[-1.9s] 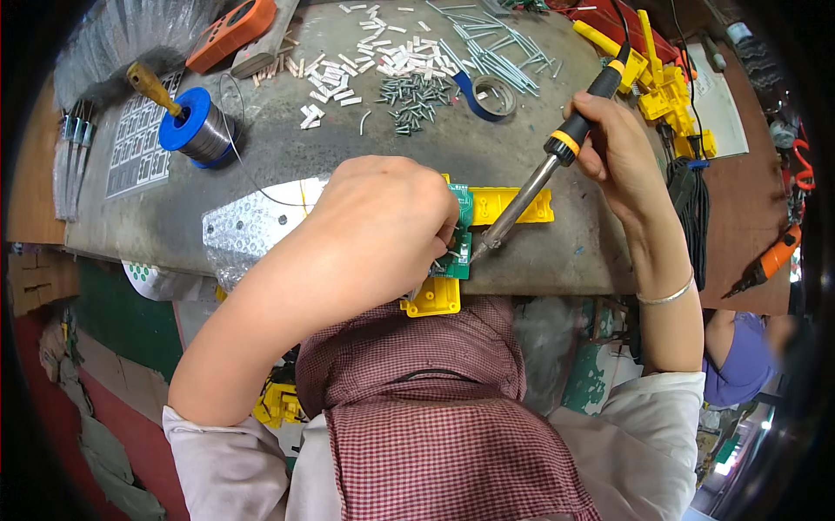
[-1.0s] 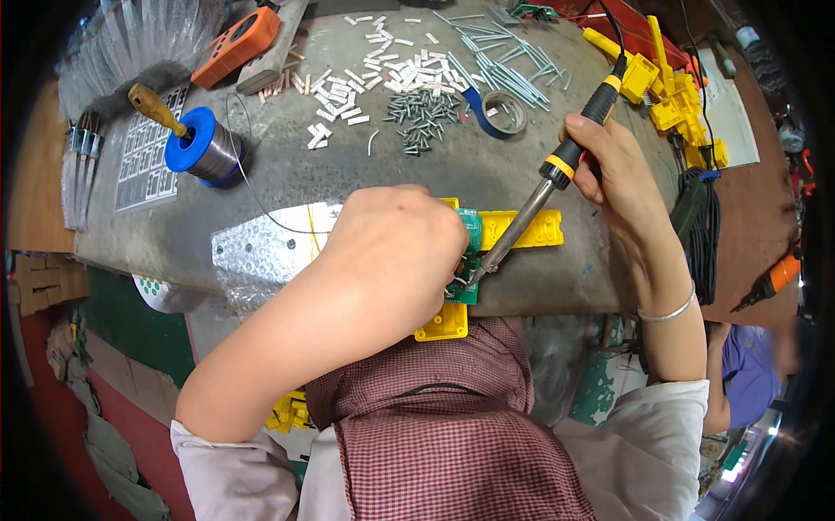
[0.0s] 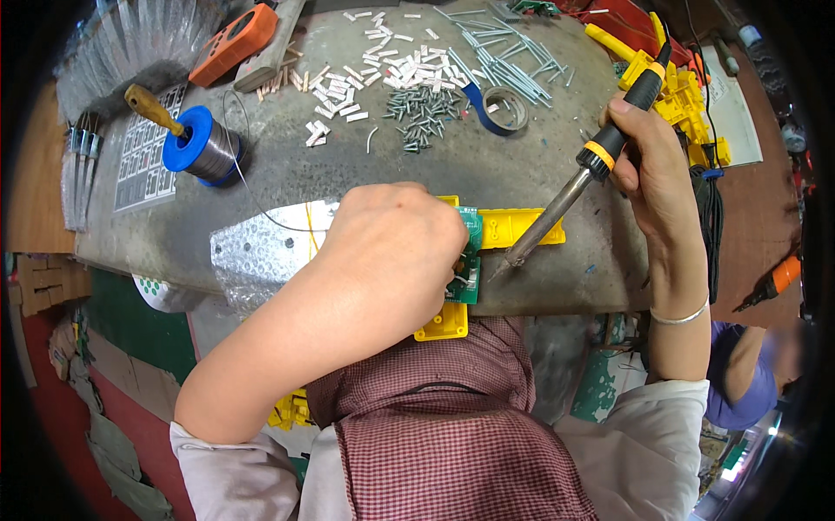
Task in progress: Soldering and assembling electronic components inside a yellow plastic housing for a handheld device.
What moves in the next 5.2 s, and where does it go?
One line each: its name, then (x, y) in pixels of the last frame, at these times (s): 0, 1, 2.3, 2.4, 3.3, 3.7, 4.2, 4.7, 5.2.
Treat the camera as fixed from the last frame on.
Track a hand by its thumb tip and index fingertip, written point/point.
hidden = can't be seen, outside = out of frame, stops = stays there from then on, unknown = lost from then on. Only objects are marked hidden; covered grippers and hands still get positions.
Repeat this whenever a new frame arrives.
black and yellow soldering iron: (594, 160) (563, 172) outside outside outside stops
coiled black power cord: (711, 234) (711, 234) (711, 234) (711, 234) (700, 244) (740, 263) (701, 95) (535, 16) (536, 23)
yellow housing with wrapped metal blade: (446, 263) (446, 263) (446, 263) (446, 263) (396, 238) (420, 244) (431, 258) stops
green circuit board: (468, 258) (468, 258) (468, 258) (468, 258) (435, 249) (461, 251) (459, 255) stops
finned aluminium heat sink: hidden hidden hidden hidden (380, 293) (412, 305) (415, 306) stops
left hand: (424, 267)/(425, 259) (435, 264)/(434, 253) (435, 294)/(435, 283) (431, 290)/(442, 270) (308, 222)/(331, 174) (359, 251)/(407, 220) (582, 297)/(575, 234) (486, 88)/(496, 84) (423, 69)/(421, 81)
right hand: (615, 99)/(608, 128) (580, 110)/(584, 149) outside outside (699, 248)/(715, 252) (734, 254)/(741, 274) (715, 59)/(694, 61) (518, 134)/(457, 207) (485, 157)/(461, 183)

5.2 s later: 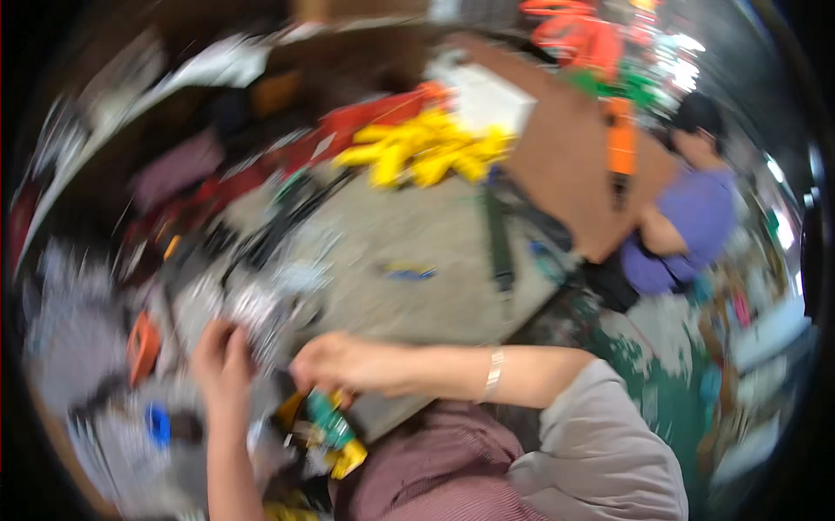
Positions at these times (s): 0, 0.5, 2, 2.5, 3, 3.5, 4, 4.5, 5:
coiled black power cord: (277, 228) (304, 218) (261, 239) (263, 239) (266, 230) (270, 227) (273, 236) (266, 238) (266, 238)
yellow and blue snips: (406, 274) (406, 274) (356, 288) (377, 280) (335, 311) (331, 303) (419, 239) (386, 252) (386, 252)
strand of solder wire: hidden hidden hidden hidden hidden hidden hidden (168, 413) (214, 444)
left hand: (238, 326)/(242, 334) (282, 345)/(283, 354) (314, 324)/(314, 330) (307, 312)/(313, 309) (316, 311)/(321, 310) (318, 306)/(323, 306) (292, 355)/(292, 349) (215, 446)/(204, 434) (221, 466)/(214, 462)
right hand: (290, 366)/(297, 383) (299, 344)/(309, 342) (334, 305)/(346, 303) (373, 263)/(375, 287) (330, 295)/(336, 328) (330, 293)/(341, 324) (403, 243)/(409, 231) (287, 224)/(277, 209) (187, 253)/(167, 232)

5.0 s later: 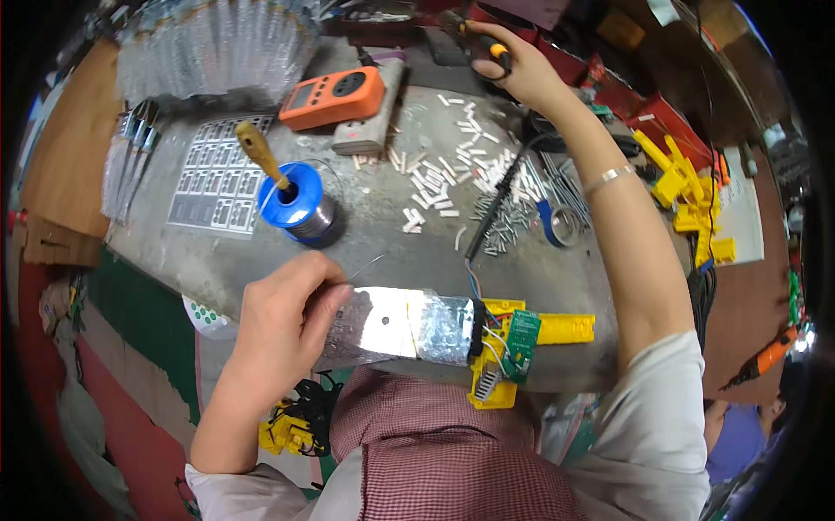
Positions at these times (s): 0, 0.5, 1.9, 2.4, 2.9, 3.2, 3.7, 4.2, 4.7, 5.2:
black and yellow soldering iron: (478, 39) (669, 204) (617, 269) (627, 268) (607, 281) (600, 282) (597, 286) (608, 285) (632, 289) (627, 293)
coiled black power cord: (555, 135) (555, 135) (555, 135) (555, 135) (555, 135) (555, 135) (555, 135) (578, 137) stops
strand of solder wire: (363, 267) (358, 258) (371, 226) (385, 241) (406, 246) (411, 249) (413, 267) (393, 255) (375, 245) (360, 236)
left hand: (342, 296)/(342, 288) (441, 304)/(462, 293) (466, 301)/(485, 298) (460, 298)/(478, 289) (471, 299)/(495, 285) (482, 303)/(504, 292) (480, 309)/(506, 297) (449, 277)/(473, 265) (468, 289)/(483, 279) (494, 331)/(499, 317)
right hand: (480, 65)/(476, 28) (691, 166)/(683, 144) (629, 224)/(623, 228) (649, 223)/(638, 225) (626, 239)/(615, 243) (623, 240)/(613, 241) (622, 242)/(612, 245) (627, 242)/(616, 245) (652, 248)/(639, 251) (640, 255)/(627, 259)

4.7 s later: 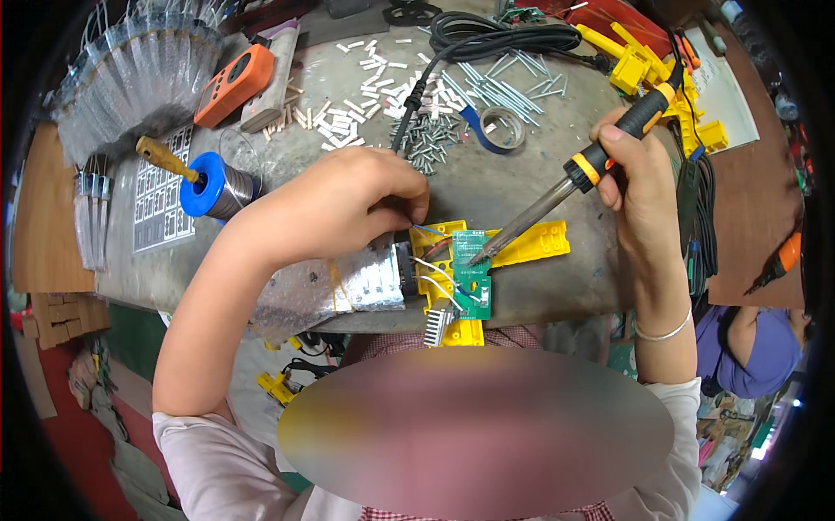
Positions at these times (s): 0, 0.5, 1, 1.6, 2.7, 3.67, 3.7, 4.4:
black and yellow soldering iron: (582, 171) (574, 182) (574, 183) (569, 184) (546, 194) (580, 190) (580, 190) (592, 193)
left hand: (397, 225)/(411, 211) (435, 265)/(436, 248) (437, 267)/(443, 251) (429, 263)/(434, 254) (425, 274)/(430, 264) (425, 270)/(430, 263) (424, 270)/(430, 263) (404, 273)/(431, 250)
right hand: (604, 122)/(593, 132) (593, 135)/(582, 146) (596, 129)/(585, 141) (589, 135)/(578, 146) (556, 144)/(559, 166) (596, 136)/(590, 156) (598, 137)/(591, 156) (611, 137)/(611, 165)

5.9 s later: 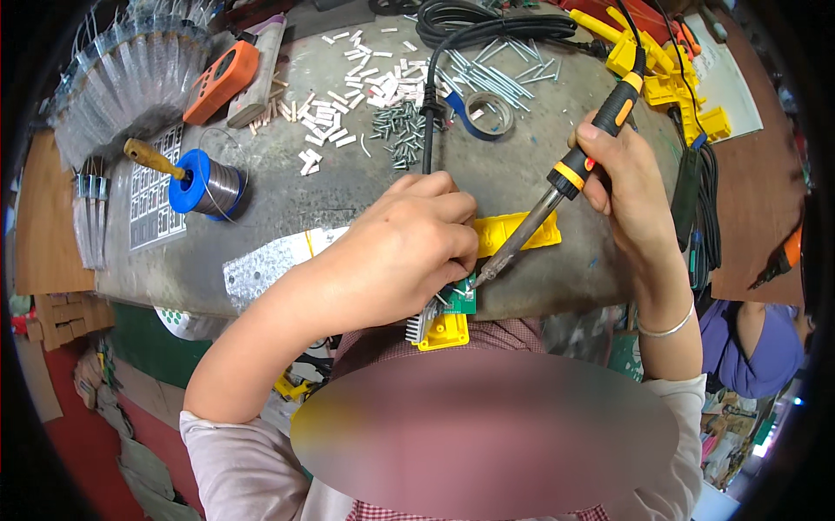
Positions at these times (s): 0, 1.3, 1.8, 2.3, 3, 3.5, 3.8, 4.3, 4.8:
black and yellow soldering iron: (566, 180) (546, 161) (569, 151) outside outside outside outside hidden hidden
coiled black power cord: (488, 26) (480, 25) (480, 26) (453, 16) (482, 31) outside (656, 171) stops
green circuit board: (462, 284) (462, 284) (462, 284) (462, 284) (462, 284) (454, 268) (457, 258) (457, 258) (456, 270)
left hand: (455, 273)/(460, 264) (456, 271)/(458, 261) (458, 270)/(461, 260) (462, 274)/(465, 260) (464, 287)/(479, 262) (363, 317)/(332, 212) (301, 259)/(280, 207) (193, 274)/(191, 263) (397, 248)/(395, 233)
right hand: (579, 125)/(577, 149) (546, 107)/(554, 142) (569, 107)/(575, 137) outside (522, 24)/outside (614, 29)/outside (690, 167)/(685, 155) (488, 312)/(474, 215) (476, 316)/(463, 235)

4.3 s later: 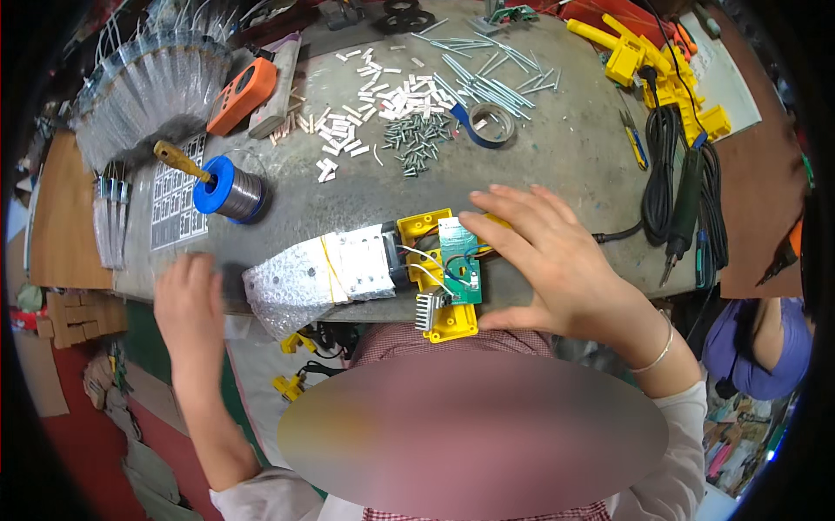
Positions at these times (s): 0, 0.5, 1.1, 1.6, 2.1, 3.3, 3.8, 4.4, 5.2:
yellow housing with wrapped metal blade: (431, 263) (432, 269) (418, 276) (411, 277) (412, 279) (423, 280) (431, 285) (434, 286) (443, 277)
green circuit board: (459, 260) (457, 271) (433, 289) (429, 281) (427, 283) (432, 282) (438, 282) (438, 284) (445, 278)
finned aluminium heat sink: (427, 310) (427, 310) (427, 310) (410, 347) (400, 345) (407, 337) (418, 326) (419, 329) (425, 320)
left hand: (210, 278)/(208, 267) (402, 252)/(400, 238) (389, 229)/(393, 217) (395, 365)/(404, 314) (379, 361)/(390, 316) (407, 365)/(392, 327) (426, 343)/(397, 357) (430, 344)/(397, 361) (435, 335)/(403, 350)
right hand: (490, 312)/(472, 218) (479, 316)/(462, 237) (454, 331)/(446, 263) (457, 323)/(442, 247) (450, 326)/(441, 251) (464, 312)/(463, 262) (468, 312)/(462, 258) (456, 336)/(429, 245) (463, 322)/(436, 243)

